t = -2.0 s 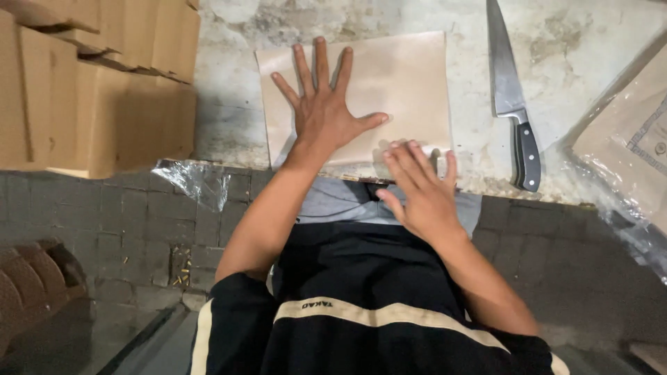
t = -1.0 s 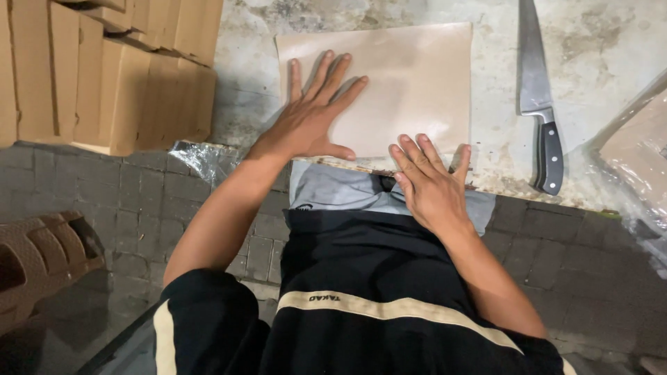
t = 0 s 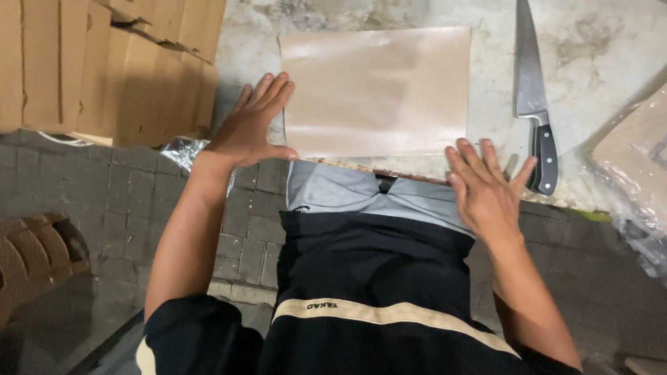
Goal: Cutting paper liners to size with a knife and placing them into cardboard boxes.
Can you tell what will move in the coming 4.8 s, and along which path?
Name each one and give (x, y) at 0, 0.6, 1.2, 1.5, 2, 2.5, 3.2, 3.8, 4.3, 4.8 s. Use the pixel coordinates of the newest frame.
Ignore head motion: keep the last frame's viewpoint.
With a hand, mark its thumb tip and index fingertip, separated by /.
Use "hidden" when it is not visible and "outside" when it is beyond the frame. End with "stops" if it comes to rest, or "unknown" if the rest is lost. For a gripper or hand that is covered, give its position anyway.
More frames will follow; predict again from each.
brown paper liner sheet: (375, 94) (373, 97) (367, 104) (388, 116) (389, 91) (386, 90) (385, 92) (386, 91) (385, 91) (386, 98)
left hand: (300, 158)/(293, 82) (329, 178)/(333, 117) (361, 180)/(372, 171) (354, 175)/(364, 179) (346, 150)/(339, 158) (343, 152)/(333, 156) (338, 142)/(327, 153) (337, 139)/(326, 145) (336, 136)/(332, 111) (343, 155)/(332, 113)
right hand: (452, 173)/(447, 149) (414, 177)/(434, 142) (433, 194)/(440, 159) (454, 181)/(460, 141) (449, 148)/(460, 144) (442, 138)/(455, 113) (440, 148)/(453, 136) (432, 146)/(445, 134) (431, 146)/(444, 135) (428, 150)/(447, 130)

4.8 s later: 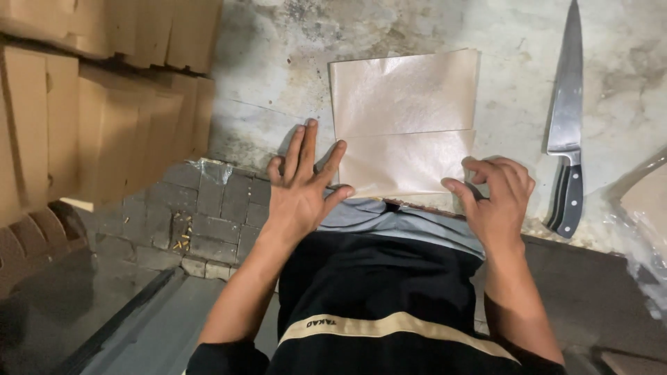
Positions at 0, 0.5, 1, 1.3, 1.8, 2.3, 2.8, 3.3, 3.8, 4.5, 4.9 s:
brown paper liner sheet: (404, 125) (405, 125) (401, 119) (402, 116) (402, 112) (403, 120) (398, 129) (398, 130) (417, 169) (418, 163) (421, 102)
left hand: (353, 185)/(343, 142) (361, 206)/(344, 145) (354, 178)/(354, 145) (353, 176)/(354, 137) (352, 179)/(355, 139) (348, 184)/(354, 140) (391, 186)/(351, 143) (347, 209)/(348, 156) (355, 217)/(372, 213) (359, 187)/(374, 178) (371, 161)/(363, 111)
right hand: (445, 182)/(468, 163) (354, 191)/(364, 152) (350, 188)/(363, 142) (350, 184)/(362, 137) (351, 184)/(361, 136) (438, 181)/(477, 130) (398, 178)/(413, 134) (452, 187)/(468, 142) (484, 206)/(483, 145) (468, 175)/(471, 157) (472, 161)/(507, 109)

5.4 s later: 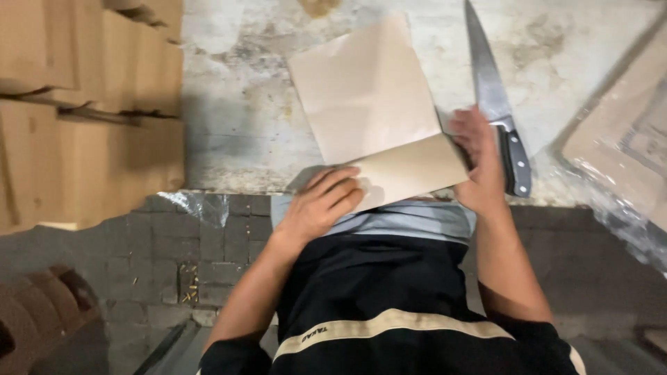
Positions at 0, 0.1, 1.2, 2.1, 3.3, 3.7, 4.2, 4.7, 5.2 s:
brown paper liner sheet: (375, 115) (374, 115) (372, 115) (363, 117) (369, 109) (369, 112) (371, 148) (373, 142) (373, 144)
black-handled chef's knife: (493, 102) (493, 102) (498, 111) (446, 209) (422, 202) (429, 207) (440, 235) (439, 217) (439, 203)
left hand: (355, 194)/(360, 189) (355, 198)/(361, 194) (403, 147)/(401, 104) (343, 177)/(350, 165) (433, 164)/(421, 121) (432, 166)/(421, 121) (435, 201)/(422, 151) (428, 160)/(415, 114) (429, 162)/(418, 116)
right hand: (443, 158)/(470, 111) (453, 163)/(458, 124) (511, 167)/(519, 142) (468, 258)/(464, 228) (413, 235)/(408, 230) (423, 236)/(422, 241) (434, 269)/(437, 273) (421, 246)/(422, 252) (427, 240)/(422, 247)

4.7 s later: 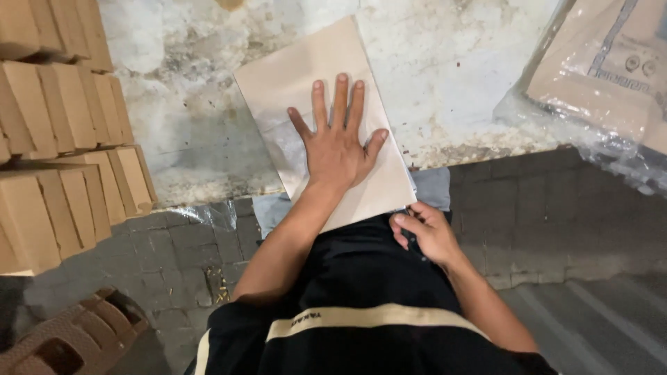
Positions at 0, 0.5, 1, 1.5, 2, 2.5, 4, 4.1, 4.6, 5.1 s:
brown paper liner sheet: (325, 127) (326, 129) (329, 143) (332, 149) (328, 144) (327, 153) (323, 153) (322, 150) (322, 153) (304, 89)
black-handled chef's knife: (412, 190) (409, 175) (412, 196) (404, 171) (440, 184) (421, 201) (395, 158) (394, 153) (437, 173) (456, 84)
left hand: (386, 134)/(362, 88) (387, 136)/(365, 89) (396, 141)/(374, 86) (395, 141)/(377, 87) (388, 147)/(371, 93) (369, 131)/(376, 102) (388, 110)/(384, 64) (388, 111)/(385, 66) (387, 111)/(381, 59) (361, 20)/outside
right hand: (397, 223)/(401, 229) (403, 216)/(399, 224) (406, 234)/(400, 232) (400, 210)/(396, 212) (432, 231)/(428, 230) (426, 243)/(428, 247) (381, 193)/(375, 190) (381, 193)/(375, 190) (421, 210)/(415, 204) (451, 144)/(487, 106)

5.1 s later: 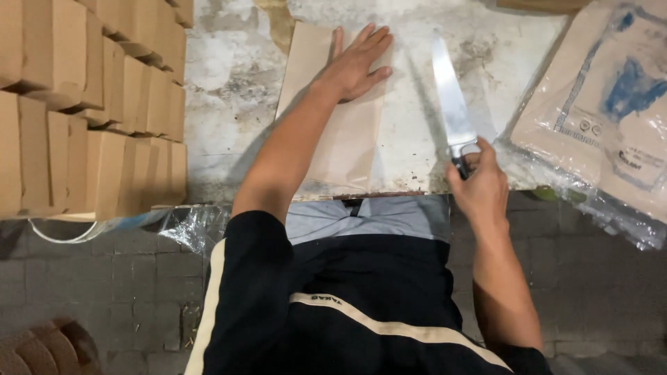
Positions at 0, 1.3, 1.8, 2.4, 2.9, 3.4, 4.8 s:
brown paper liner sheet: (333, 115) (369, 33) (378, 146) (372, 121) stops
black-handled chef's knife: (456, 120) (473, 94) stops
left hand: (387, 68)/(388, 33) (308, 93)/(316, 94) (341, 178)/(340, 176) (338, 179)/(328, 181) (334, 166)/(324, 179) (332, 163)/(325, 177) (336, 159)/(322, 171)
right hand: (451, 168)/(479, 141) (434, 155)/(467, 118) (422, 174)/(419, 170) (420, 165)/(436, 155) (416, 158)/(439, 142) (415, 155)/(437, 149) (417, 156)/(433, 148)

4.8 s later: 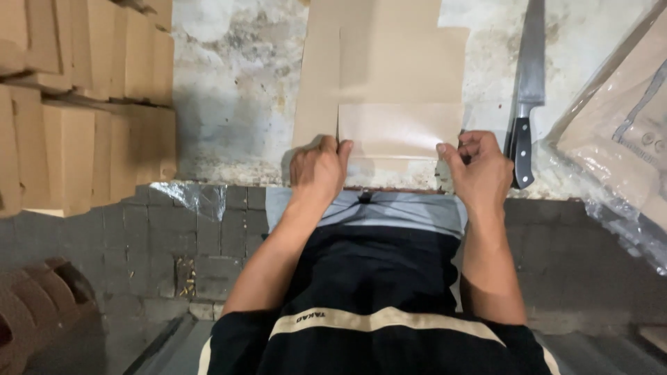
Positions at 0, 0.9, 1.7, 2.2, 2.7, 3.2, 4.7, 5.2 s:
brown paper liner sheet: (401, 96) (383, 113) (382, 111) (378, 110) (377, 104) (382, 106) (382, 102) (381, 108)
left hand: (351, 143)/(333, 154) (359, 160)/(353, 120) (354, 155)/(362, 133) (352, 150)/(358, 134) (354, 153)/(358, 129) (354, 182)/(359, 129) (355, 175)/(358, 126) (366, 172)/(376, 144)
right hand: (443, 147)/(463, 140) (440, 151)/(461, 145) (436, 154)/(458, 149) (436, 149)/(462, 148) (357, 167)/(377, 127) (365, 172)/(394, 124) (408, 183)/(433, 144) (410, 182)/(415, 148)

